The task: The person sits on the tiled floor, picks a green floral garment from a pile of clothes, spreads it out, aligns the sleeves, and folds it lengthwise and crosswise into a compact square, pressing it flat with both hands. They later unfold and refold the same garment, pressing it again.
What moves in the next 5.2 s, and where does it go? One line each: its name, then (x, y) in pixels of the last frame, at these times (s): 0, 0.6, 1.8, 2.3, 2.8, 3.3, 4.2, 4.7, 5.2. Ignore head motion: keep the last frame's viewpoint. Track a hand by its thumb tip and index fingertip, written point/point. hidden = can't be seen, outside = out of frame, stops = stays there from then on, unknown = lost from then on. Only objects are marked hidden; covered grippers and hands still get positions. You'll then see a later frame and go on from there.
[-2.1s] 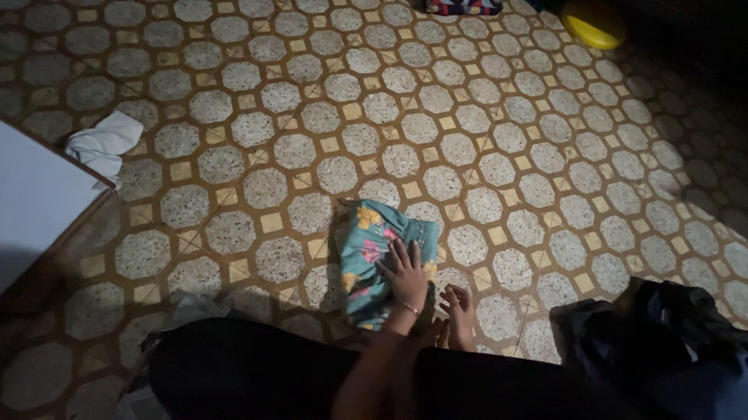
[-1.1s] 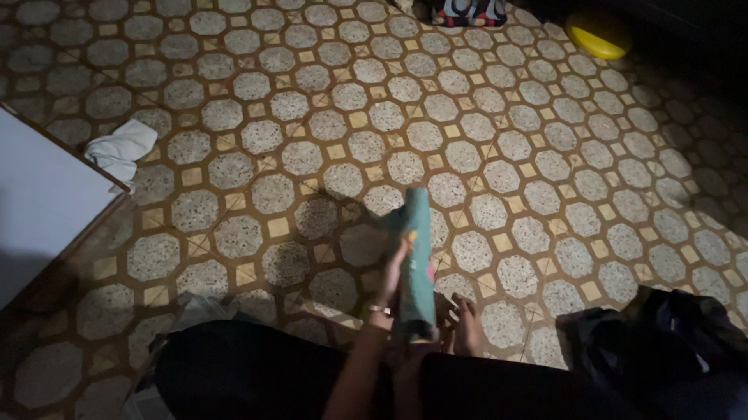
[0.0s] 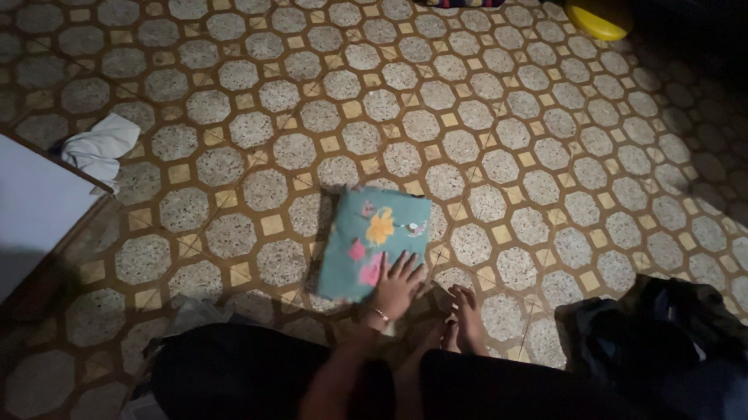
green floral garment: (374, 243) (367, 234) (376, 219) (363, 225) (362, 228) (369, 232) stops
left hand: (421, 284)/(425, 261) (387, 297)/(386, 286) (319, 253)/(317, 252) (301, 257)/(298, 254) (295, 255)/(291, 254) (297, 259)/(295, 255) (299, 252)/(296, 251) (308, 262)/(296, 262) (298, 257)/(291, 257)
right hand: (460, 291)/(455, 285) (422, 219)/(423, 201) (428, 271)/(427, 269) (430, 274)/(432, 270) (420, 280)/(422, 279) (421, 281)/(424, 282) (427, 277)/(429, 276) stops

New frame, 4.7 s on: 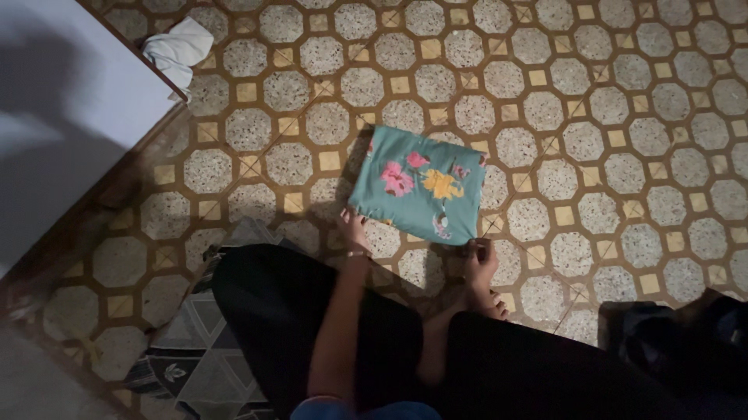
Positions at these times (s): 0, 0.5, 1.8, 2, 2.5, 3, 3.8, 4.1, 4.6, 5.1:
green floral garment: (418, 184) (419, 185) (406, 196) (407, 193) (435, 190) (551, 209) (502, 217) stops
left hand: (352, 202)/(340, 199) (343, 195)/(336, 194) (444, 234)/(449, 218) (442, 231)/(440, 220) (447, 223)/(442, 220) (437, 190)/(456, 180) (445, 252)/(451, 225) (439, 247)/(449, 220) (434, 242)/(442, 210) (421, 238)/(421, 204)
right hand: (472, 241)/(474, 241) (472, 242)/(474, 243) (448, 269)/(446, 245) (453, 246)/(478, 224) (484, 224)/(492, 222) (481, 245)/(494, 216) (502, 226)/(498, 232) (501, 204)/(498, 198) (516, 206)/(516, 206) (519, 209)/(533, 205)

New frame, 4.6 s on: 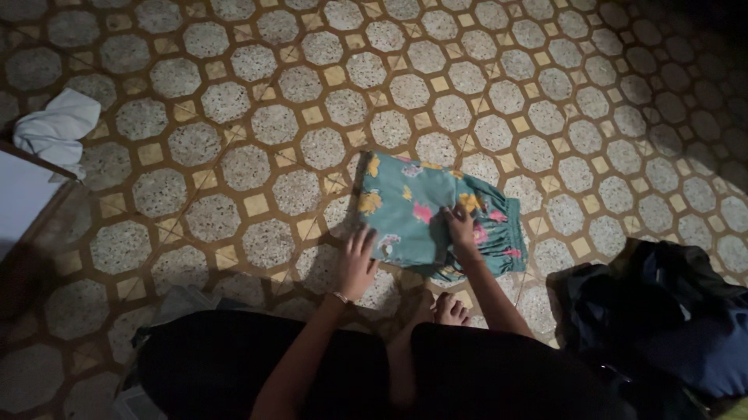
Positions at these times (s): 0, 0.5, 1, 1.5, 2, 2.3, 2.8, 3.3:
green floral garment: (437, 216) (437, 218) (432, 219) (382, 200) (394, 220) (405, 226) (412, 233) (378, 222)
left hand: (378, 260)/(377, 228) (365, 259)/(356, 227) (371, 244)/(363, 240) (408, 268)/(403, 233) (417, 293)/(419, 257) (395, 262)/(379, 232) (380, 255)/(366, 247) (357, 239)/(361, 241)
right hand: (445, 206)/(446, 205) (448, 208)/(459, 200) (396, 242)/(408, 217) (413, 220)/(394, 219) (452, 234)/(444, 222) (462, 235)/(454, 227) (470, 241)/(466, 229) (433, 240)/(434, 227)

